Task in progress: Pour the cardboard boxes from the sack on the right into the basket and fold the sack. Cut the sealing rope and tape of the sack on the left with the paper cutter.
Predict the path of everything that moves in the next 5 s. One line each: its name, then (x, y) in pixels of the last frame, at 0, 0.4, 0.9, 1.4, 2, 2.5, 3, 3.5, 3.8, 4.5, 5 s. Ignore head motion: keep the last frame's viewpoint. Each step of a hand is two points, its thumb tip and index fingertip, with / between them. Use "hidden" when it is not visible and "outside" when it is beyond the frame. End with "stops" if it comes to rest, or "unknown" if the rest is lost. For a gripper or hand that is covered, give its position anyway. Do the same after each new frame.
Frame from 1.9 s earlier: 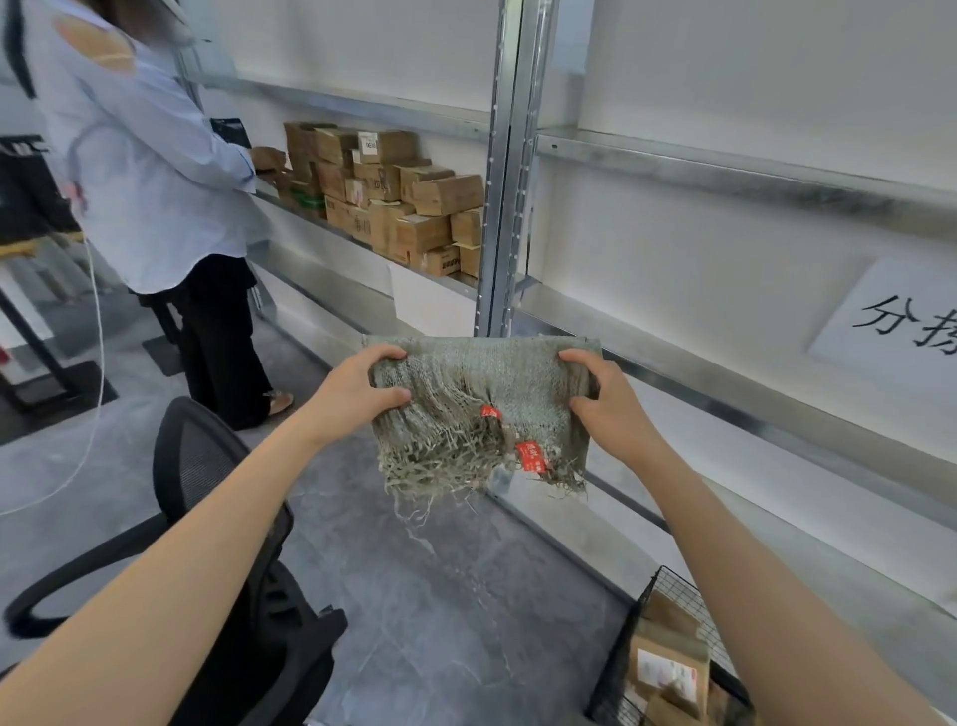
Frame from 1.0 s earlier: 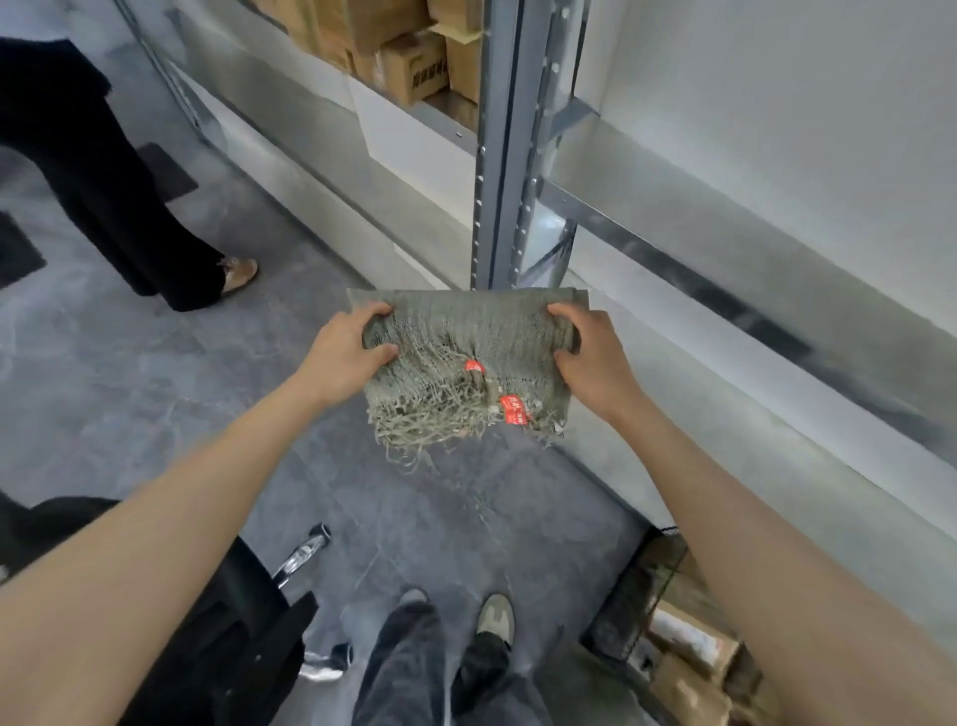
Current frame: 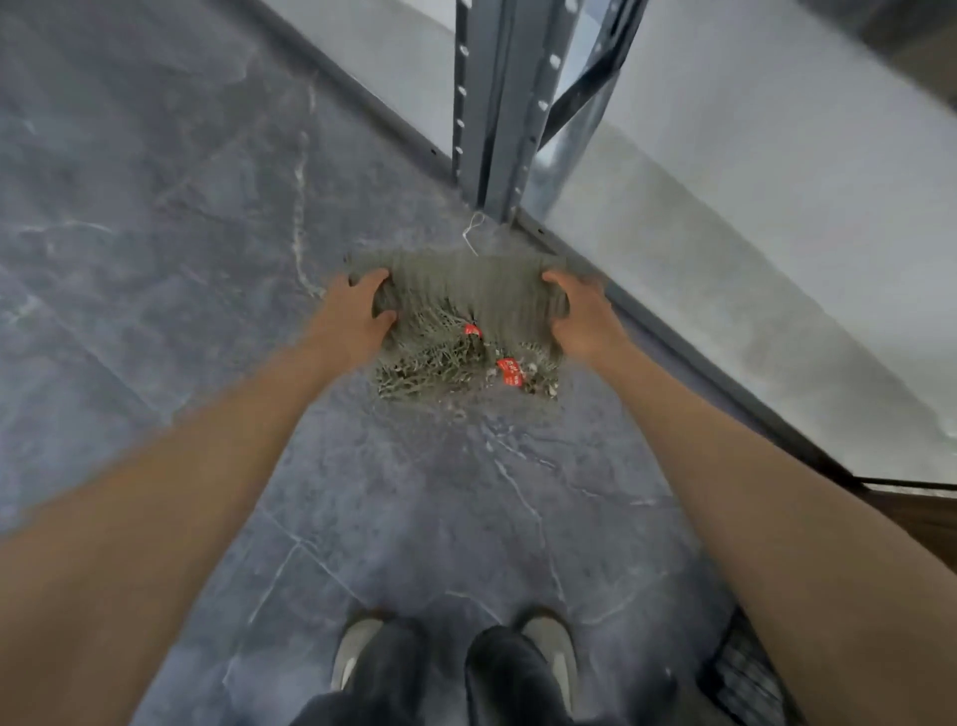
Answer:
left hand: (392, 308)/(380, 267) (406, 310)/(398, 283) (389, 202)/(384, 203) unknown
right hand: (565, 318)/(547, 273) (544, 326)/(533, 299) (653, 226)/(627, 209) unknown

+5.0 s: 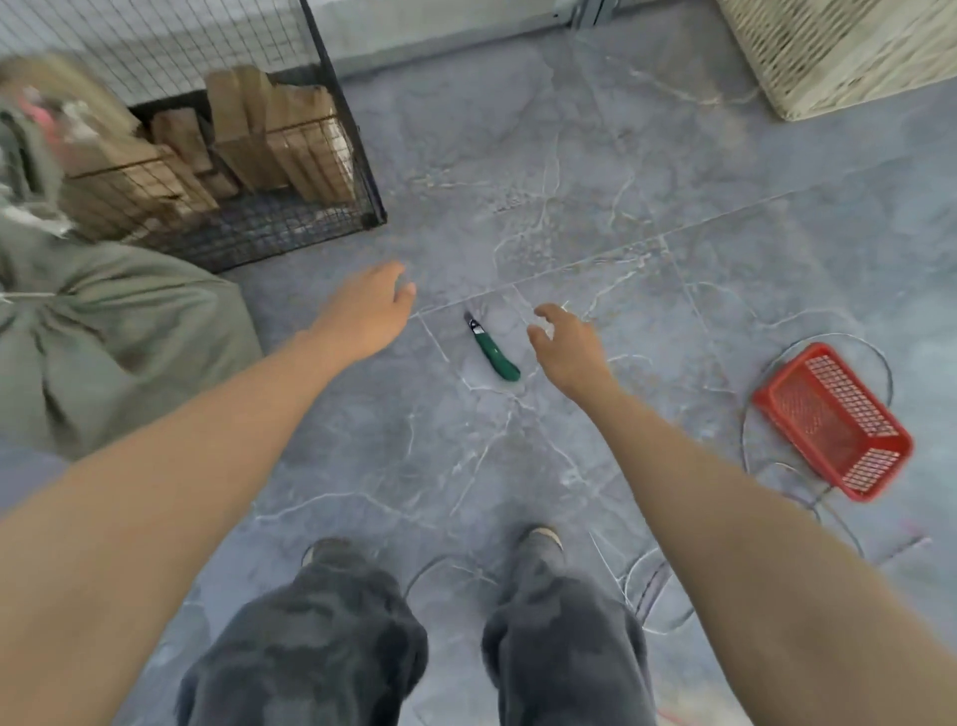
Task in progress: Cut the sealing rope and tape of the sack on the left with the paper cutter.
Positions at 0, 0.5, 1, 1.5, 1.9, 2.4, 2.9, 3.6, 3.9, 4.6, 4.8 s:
filled green woven sack with red tape: (105, 337) (105, 337) (105, 337) (105, 337) (105, 337) (167, 344) (180, 357) (176, 370) (175, 372) (215, 393) (229, 406)
green-handled paper cutter: (493, 349) (493, 349) (481, 332) (373, 287) (256, 280) (174, 287) (122, 294) (87, 309) (84, 309) (94, 331) (114, 347)
white sealing tie: (24, 295) (24, 295) (24, 295) (24, 295) (24, 295) (36, 286) (31, 270) (21, 280) (35, 287) (10, 331) (34, 349)
left hand: (408, 281)/(397, 263) (411, 328)/(401, 316) (389, 324)/(379, 314) (272, 325)/(256, 312) (95, 369)/(85, 367) (51, 296)/(8, 287) (36, 283)/(12, 281) (41, 322)/(35, 309) (55, 299)/(46, 294) (53, 311)/(41, 302) (77, 326)/(62, 322)
right hand: (534, 324)/(538, 309) (489, 349)/(499, 332) (488, 347)/(493, 339) (383, 308)/(385, 293) (269, 304)/(265, 277) (189, 311)/(182, 287) (132, 319)/(131, 291) (100, 334)/(95, 304) (91, 335)/(85, 306) (108, 357)/(83, 334) (121, 368)/(108, 351)

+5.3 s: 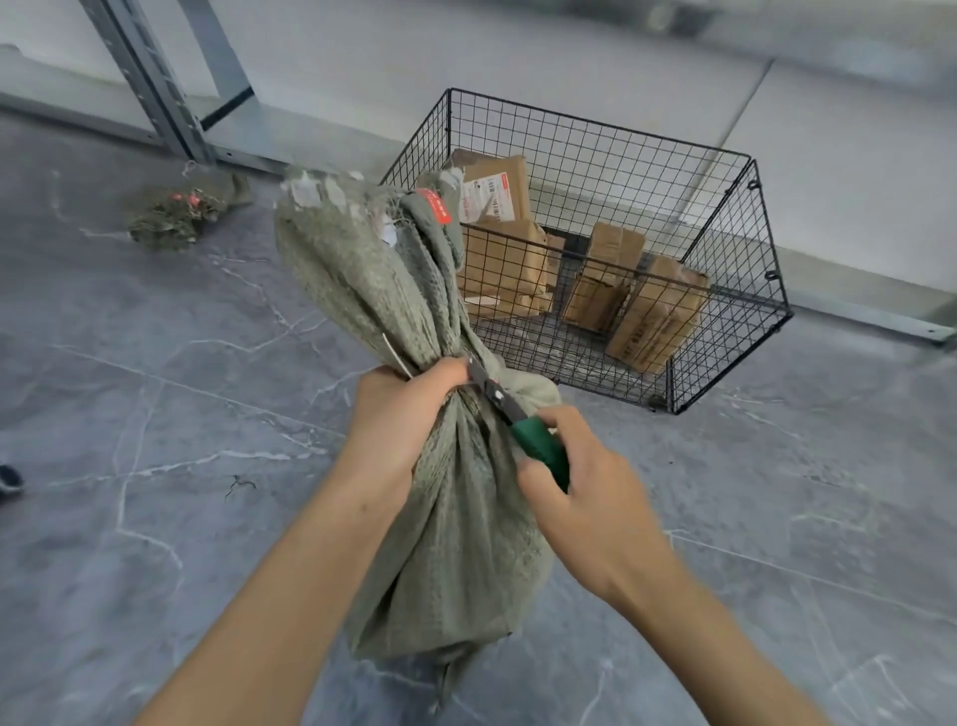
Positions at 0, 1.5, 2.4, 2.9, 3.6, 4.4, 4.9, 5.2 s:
filled green woven sack with red tape: (452, 516) (476, 540) (527, 538) (508, 551) (499, 557) (494, 558) (510, 537) (522, 547)
green-handled paper cutter: (532, 437) (555, 440) (571, 409) (586, 459) (539, 417) (556, 414) (584, 389) (584, 364)
white sealing tie: (399, 358) (485, 360) (527, 338) (534, 340) (529, 334) (500, 332) (513, 324) (516, 329)
left hand: (469, 361)/(463, 360) (481, 342)/(466, 348) (522, 327)/(563, 342) (523, 363)/(565, 382) (512, 293)/(521, 341) (455, 298)/(483, 339) (493, 287)/(503, 333) (534, 303)/(530, 362)
right hand: (516, 455)/(516, 447) (525, 442)/(558, 444) (544, 410)/(594, 448) (539, 417)/(525, 441) (508, 384)/(498, 426) (544, 384)/(529, 432) (535, 371)/(555, 413) (520, 362)/(525, 349)

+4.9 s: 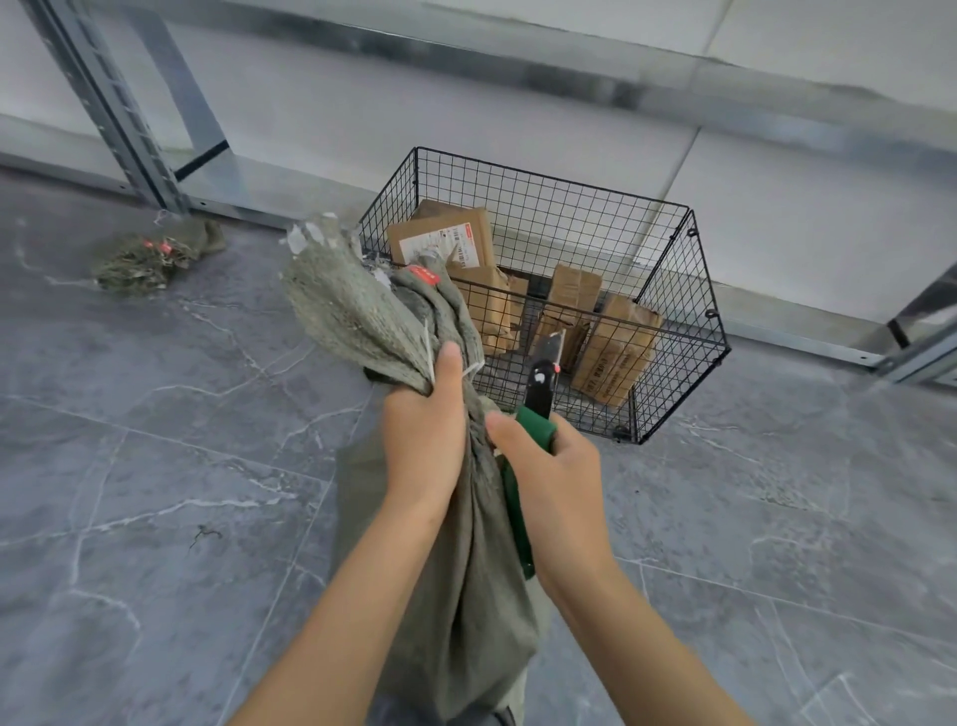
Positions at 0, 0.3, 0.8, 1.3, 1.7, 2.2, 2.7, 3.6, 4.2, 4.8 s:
filled green woven sack with red tape: (467, 569) (480, 580) (486, 577) (483, 551) (556, 565) (639, 557) (672, 595) (666, 576) (635, 547) (595, 520)
green-handled paper cutter: (534, 427) (533, 404) (565, 392) (673, 384) (816, 429) (890, 651) outside outside (816, 459) (651, 389)
white sealing tie: (471, 368) (476, 371) (526, 374) (590, 374) (713, 416) hidden hidden hidden hidden hidden
left hand: (450, 336)/(460, 378) (488, 348)/(489, 401) (514, 374)/(491, 426) (514, 394)/(498, 413) (624, 436)/(622, 427) (800, 535)/(776, 558) (931, 698)/(887, 700) (896, 589)/(858, 595) (723, 392)/(695, 388) (620, 315)/(600, 352)
right hand: (490, 412)/(508, 450) (475, 404)/(479, 392) (516, 387)/(516, 397) (626, 357)/(634, 364) (773, 397)/(780, 405) (863, 622)/(860, 624) outside (903, 704)/(895, 703) (780, 454)/(784, 469) (619, 370)/(629, 373)

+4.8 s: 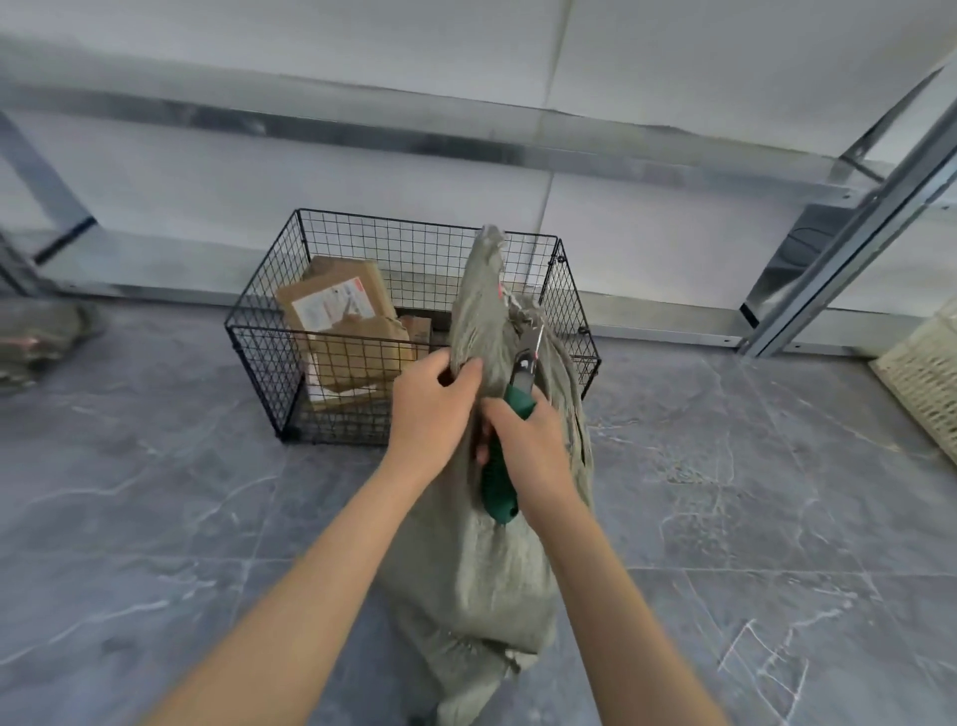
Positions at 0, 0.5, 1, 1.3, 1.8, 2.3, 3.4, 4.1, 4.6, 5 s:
filled green woven sack with red tape: (478, 546) (482, 560) (469, 594) (459, 612) (466, 606) (476, 611) (519, 626) (527, 613) (543, 629) (527, 623)
green-handled paper cutter: (511, 419) (533, 427) (523, 468) (513, 495) (574, 546) (534, 516) (584, 544) (590, 569) (585, 551) (573, 591)
left hand: (475, 359)/(463, 395) (428, 438)/(454, 381) (422, 421)/(503, 476) (418, 414)/(480, 472) (464, 519)/(498, 503) (472, 495)/(481, 481) (489, 501)/(483, 529) (505, 496)/(482, 539) (528, 501)/(506, 540) (509, 483)/(499, 537)
right hand: (482, 407)/(491, 408) (493, 396)/(492, 385) (462, 451)/(479, 469) (462, 509)/(469, 513) (506, 510)/(518, 531) (485, 514)/(498, 519) (546, 556)/(576, 572) (545, 585)/(591, 602) (532, 552)/(567, 581) (537, 580)/(548, 603)

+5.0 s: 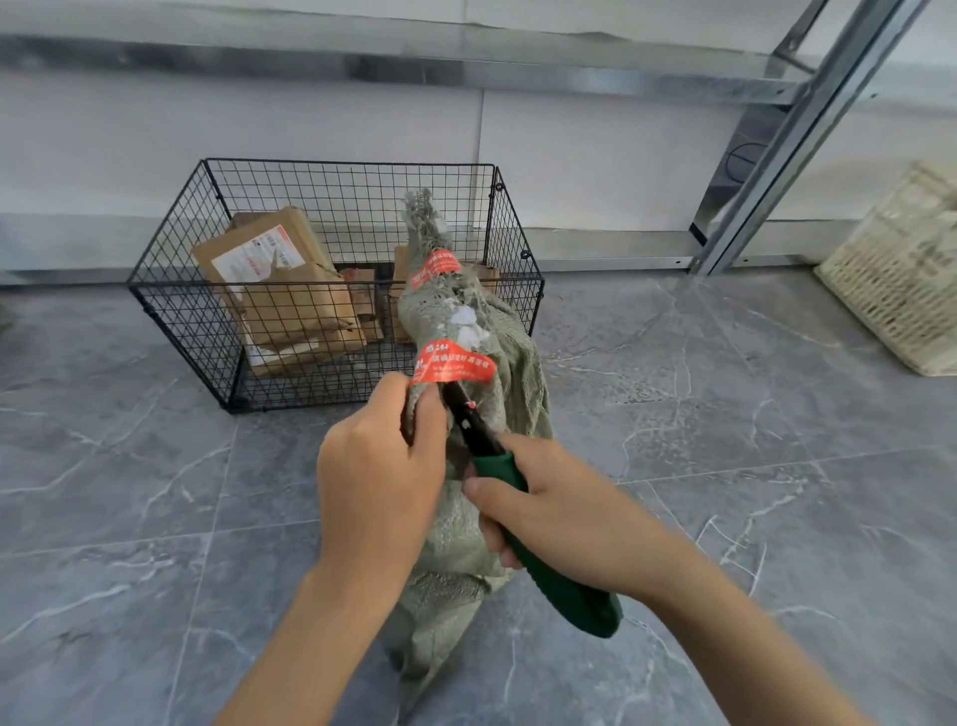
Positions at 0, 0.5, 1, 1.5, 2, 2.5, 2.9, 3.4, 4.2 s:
filled green woven sack with red tape: (456, 516) (461, 522) (443, 528) (457, 534) (477, 523) (505, 498) (447, 522) (370, 532) (407, 516)
green-handled paper cutter: (505, 482) (498, 448) (495, 497) (512, 482) (555, 459) (605, 454) (522, 489) (444, 513) (502, 504)
left hand: (427, 381)/(418, 435) (431, 380)/(417, 435) (423, 372)/(413, 422) (443, 375)/(435, 430) (503, 363)/(482, 347) (556, 274)/(566, 343) (480, 327)/(450, 399) (379, 323)/(383, 395) (416, 350)/(448, 399)
right hand: (467, 477)/(480, 496) (473, 449)/(485, 463) (449, 469)/(456, 488) (470, 430)/(478, 455) (513, 410)/(519, 436) (558, 418)/(558, 438) (458, 448)/(470, 463) (387, 433)/(385, 478) (441, 443)/(448, 483)

